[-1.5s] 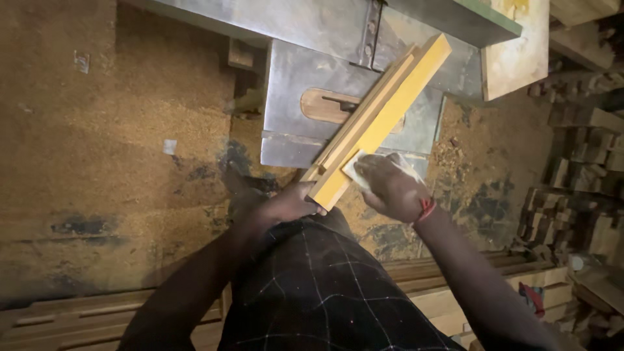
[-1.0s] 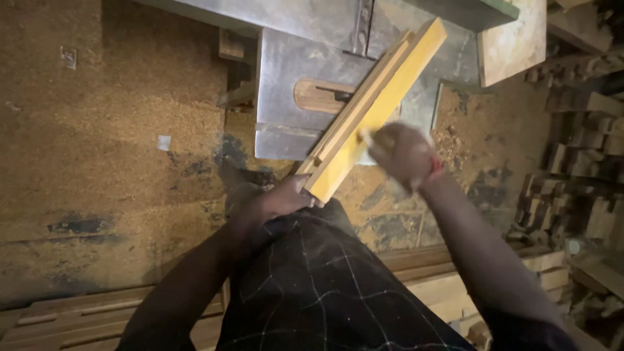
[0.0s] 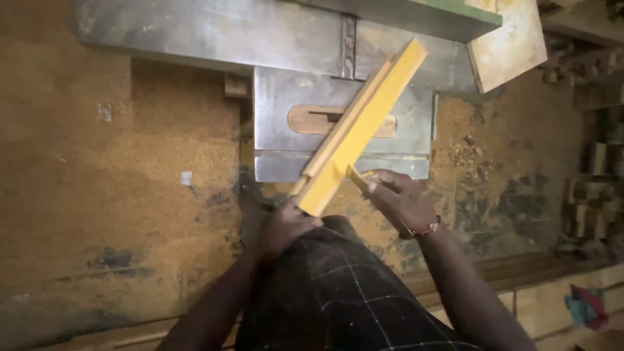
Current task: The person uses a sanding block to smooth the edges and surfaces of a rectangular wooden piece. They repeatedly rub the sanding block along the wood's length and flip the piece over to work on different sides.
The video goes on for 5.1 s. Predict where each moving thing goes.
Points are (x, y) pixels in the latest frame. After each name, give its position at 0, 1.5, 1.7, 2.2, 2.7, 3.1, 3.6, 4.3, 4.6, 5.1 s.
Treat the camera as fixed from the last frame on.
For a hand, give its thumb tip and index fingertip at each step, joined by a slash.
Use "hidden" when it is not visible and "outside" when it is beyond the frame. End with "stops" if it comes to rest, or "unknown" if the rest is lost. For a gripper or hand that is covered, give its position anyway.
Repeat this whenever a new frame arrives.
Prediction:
grooved rectangular wooden piece: (359, 127) (332, 140) (331, 142) (351, 135) (357, 134) (356, 138) (358, 139) (357, 132) (354, 125) (341, 135)
sanding block / scraper with brown grip: (375, 195) (428, 150) (424, 156) (384, 181) (367, 178) (366, 186) (386, 152) (415, 167) (408, 184) (380, 167)
left hand: (317, 219)/(310, 196) (262, 208)/(259, 192) (267, 216)/(259, 200) (298, 215)/(292, 195) (309, 181)/(304, 165) (310, 178)/(303, 168) (311, 178)/(302, 163) (339, 176)/(352, 131) (390, 128)/(402, 79) (304, 130)/(292, 103)
right hand: (371, 186)/(364, 181) (445, 144)/(430, 134) (439, 151)/(427, 144) (380, 190)/(379, 168) (358, 192)/(358, 169) (360, 203)/(353, 183) (368, 164)/(357, 152) (412, 178)/(410, 157) (407, 192)/(407, 178) (377, 176)/(380, 160)

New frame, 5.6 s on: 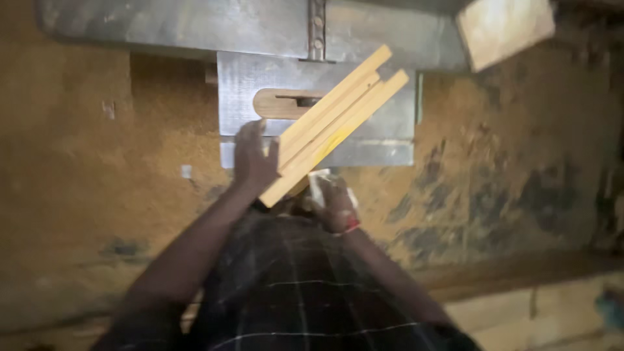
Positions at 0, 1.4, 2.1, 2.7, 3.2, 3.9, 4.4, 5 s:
grooved rectangular wooden piece: (327, 124) (324, 121) (327, 123) (323, 128) (343, 116) (327, 117) (322, 120) (328, 120)
sanding block / scraper with brown grip: (324, 190) (331, 183) (379, 122) (409, 160) (417, 176) (349, 176) (343, 195) (347, 197)
left hand: (276, 141)/(261, 121) (278, 145)/(268, 127) (283, 147)/(265, 124) (339, 148)/(353, 96) (359, 72)/(352, 34) (230, 159)/(232, 152) (241, 162)/(243, 154) (266, 179)/(255, 154)
right hand: (313, 197)/(321, 177) (323, 195)/(326, 174) (361, 138)/(351, 129) (405, 169)/(405, 149) (427, 166)/(413, 158) (355, 164)/(345, 170) (353, 181)/(332, 181) (363, 187)/(340, 181)

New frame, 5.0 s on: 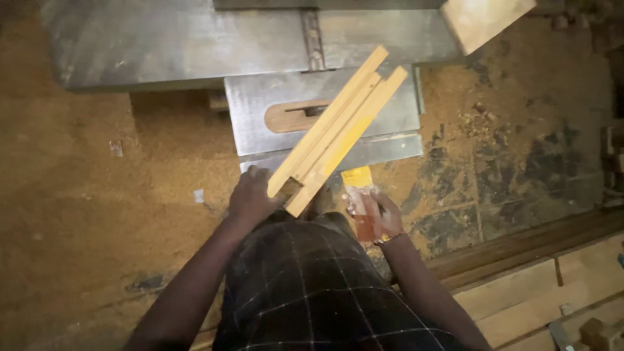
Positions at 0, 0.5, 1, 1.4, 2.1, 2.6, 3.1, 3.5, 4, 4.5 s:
grooved rectangular wooden piece: (336, 132) (343, 141) (367, 142) (368, 139) (360, 131) (375, 129) (366, 128) (361, 136) (358, 139) (351, 138)
sanding block / scraper with brown grip: (363, 203) (391, 183) (378, 189) (343, 207) (320, 215) (354, 192) (369, 165) (388, 145) (413, 125) (345, 158)
left hand: (284, 196)/(271, 173) (278, 198)/(285, 171) (302, 209)/(305, 175) (299, 191)/(303, 186) (299, 190)/(302, 186) (303, 187)/(304, 187) (297, 173)/(301, 176) (300, 174)/(301, 187) (295, 175)/(297, 184) (276, 187)/(284, 188)
right hand: (377, 191)/(354, 188) (405, 171)/(380, 170) (390, 179)/(368, 171) (341, 217)/(338, 202) (319, 230)/(314, 207) (344, 208)/(339, 183) (361, 182)/(358, 158) (382, 164)/(379, 142) (402, 140)/(400, 122) (327, 148)/(338, 155)

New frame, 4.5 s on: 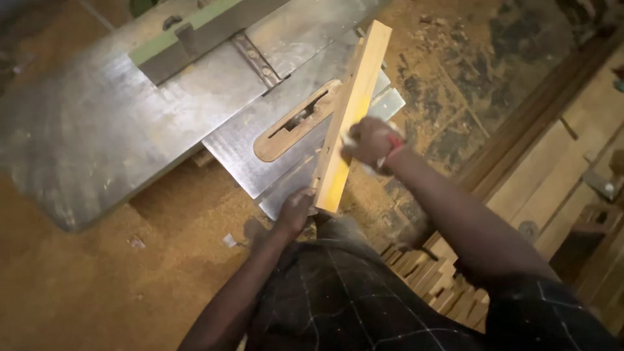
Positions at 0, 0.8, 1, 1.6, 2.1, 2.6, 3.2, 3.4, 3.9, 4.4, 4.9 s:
grooved rectangular wooden piece: (349, 117) (344, 107) (348, 94) (347, 115) (353, 105) (355, 101) (355, 102) (356, 98) (354, 100) (357, 99) (370, 91)
sanding block / scraper with brown grip: (363, 148) (381, 201) (384, 182) (393, 92) (397, 94) (402, 71) (407, 28) (415, 32) (387, 58) outside outside
left hand: (308, 196)/(314, 193) (330, 204)/(312, 154) (343, 176)/(331, 125) (329, 85)/(317, 78) (328, 98)/(316, 91) (323, 105)/(314, 99) (328, 100)/(314, 97) (327, 97)/(312, 94) (322, 96)/(312, 93) (328, 95)/(317, 86) (393, 55)/(370, 12)
right hand: (342, 150)/(353, 148) (373, 195)/(373, 193) (385, 181)/(379, 177) (392, 110)/(386, 88) (389, 107)/(378, 91) (398, 90)/(384, 72) (408, 48)/(398, 39) (414, 47)/(404, 35) (385, 85)/(367, 85) outside/(400, 5) (466, 11)/outside

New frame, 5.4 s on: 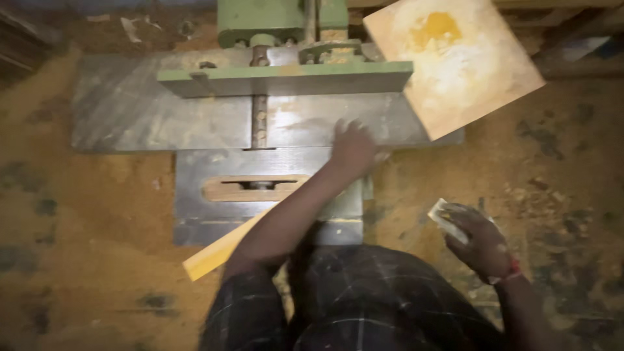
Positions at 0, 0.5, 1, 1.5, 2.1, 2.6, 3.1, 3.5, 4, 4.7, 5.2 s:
grooved rectangular wooden piece: (273, 213) (250, 212) (228, 221) (223, 224) (234, 214) (251, 216) (251, 210) (240, 218) (242, 222) (227, 213) (220, 217)
sanding block / scraper with brown grip: (449, 222) (391, 177) (324, 195) (328, 180) (280, 212) (303, 208) (272, 222) (230, 240) (250, 228) (180, 251) (191, 244)
left hand: (384, 159)/(372, 145) (345, 205)/(345, 200) (226, 200)/(225, 187) (194, 218)/(199, 213) (187, 232)/(193, 223) (197, 228)/(204, 222) (199, 227)/(200, 218) (197, 237)/(200, 222) (200, 241)/(203, 226) (162, 230)/(172, 224) (160, 234)/(168, 225)
right hand: (448, 234)/(443, 210) (389, 187)/(386, 175) (312, 210)/(315, 186) (312, 186)/(331, 172) (269, 219)/(280, 197) (287, 210)/(303, 195) (255, 224)/(277, 227) (221, 246)/(234, 232) (236, 225)/(256, 222) (171, 260)/(181, 240) (179, 242)/(199, 239)

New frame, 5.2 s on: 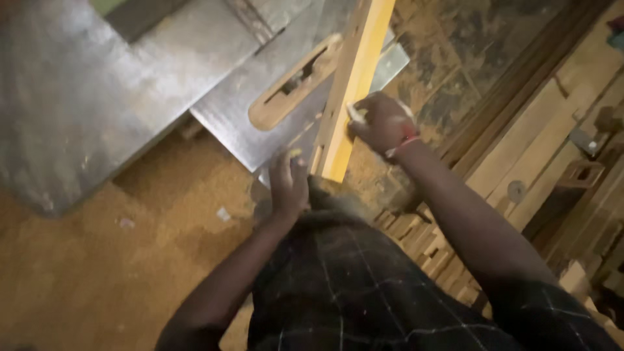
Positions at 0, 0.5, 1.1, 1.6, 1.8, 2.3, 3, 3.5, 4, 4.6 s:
grooved rectangular wooden piece: (353, 83) (351, 70) (339, 71) (340, 59) (344, 52) (337, 70) (346, 60) (336, 61) (346, 56) (333, 76)
sanding block / scraper with brown grip: (363, 117) (358, 167) (349, 158) (394, 161) (410, 149) (411, 72) (423, 26) (398, 65) (375, 86) (355, 111)
left hand: (301, 162)/(296, 151) (301, 163)/(296, 152) (300, 163)/(294, 151) (334, 173)/(308, 125) (337, 150)/(322, 94) (350, 87)/(325, 57) (343, 83)/(317, 77) (309, 67)/(292, 60) (300, 121)/(290, 112) (296, 137)/(284, 131)
right hand: (353, 124)/(360, 112) (354, 188)/(345, 162) (336, 164)/(344, 152) (378, 159)/(380, 143) (397, 142)/(398, 129) (407, 86)/(411, 65) (430, 34)/(424, 21) (403, 71)/(392, 63) (380, 104)/(363, 84) (364, 130)/(348, 112)

